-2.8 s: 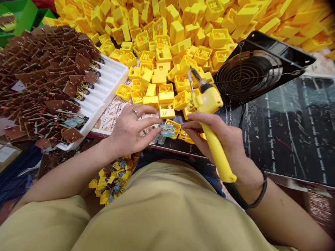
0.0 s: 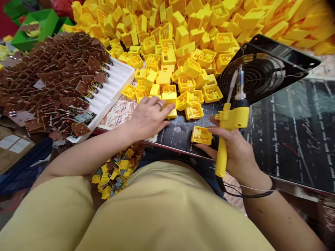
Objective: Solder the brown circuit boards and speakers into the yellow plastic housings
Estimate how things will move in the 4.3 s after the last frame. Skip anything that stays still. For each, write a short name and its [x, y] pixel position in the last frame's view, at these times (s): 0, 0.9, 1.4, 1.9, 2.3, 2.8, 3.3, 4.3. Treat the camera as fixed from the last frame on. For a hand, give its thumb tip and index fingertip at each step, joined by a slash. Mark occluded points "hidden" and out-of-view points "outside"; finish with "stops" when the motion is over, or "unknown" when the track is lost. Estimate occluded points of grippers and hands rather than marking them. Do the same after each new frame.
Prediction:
yellow soldering gun: [232, 120] [229, 121] [217, 123] [201, 119] [197, 119] [207, 120] [209, 122] [196, 112]
yellow plastic housing: [170, 112] [174, 131] stops
yellow plastic housing: [202, 135] [201, 136] [192, 137] [192, 137] [190, 136] [194, 135] [195, 137] [189, 135]
bunch of brown circuit boards with speakers: hidden hidden hidden hidden [85, 119] [61, 91] [113, 91] [100, 90]
left hand: [166, 119]/[169, 108] [170, 142]/[180, 149] [159, 142]/[162, 117] [95, 119]/[91, 112] [90, 120]/[91, 116] [62, 81]/[65, 81] [105, 91]/[98, 71] [138, 97]/[145, 98]
right hand: [199, 143]/[207, 130] [202, 144]/[209, 127] [191, 142]/[198, 122] [178, 143]/[182, 127] [177, 140]/[179, 122] [181, 138]/[185, 123] [183, 139]/[189, 120] [174, 135]/[173, 123]

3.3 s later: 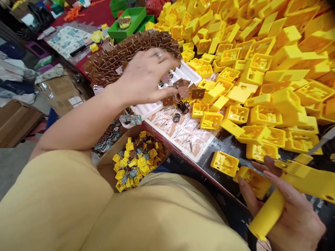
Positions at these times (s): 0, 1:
yellow soldering gun: [305, 183] [287, 161]
yellow plastic housing: [253, 181] [247, 176]
left hand: [177, 93]/[177, 71] [217, 113]/[219, 116]
right hand: [237, 176]/[268, 164] [227, 166]/[241, 157]

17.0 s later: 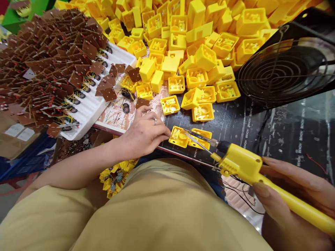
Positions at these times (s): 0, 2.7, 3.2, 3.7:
yellow soldering gun: hidden [236, 130] [205, 120] [210, 125]
small circuit board with speaker: hidden hidden [126, 66] [156, 83]
left hand: [166, 133]/[166, 137] [159, 117]/[165, 104] [133, 73]/[132, 68] [169, 82]/[168, 94]

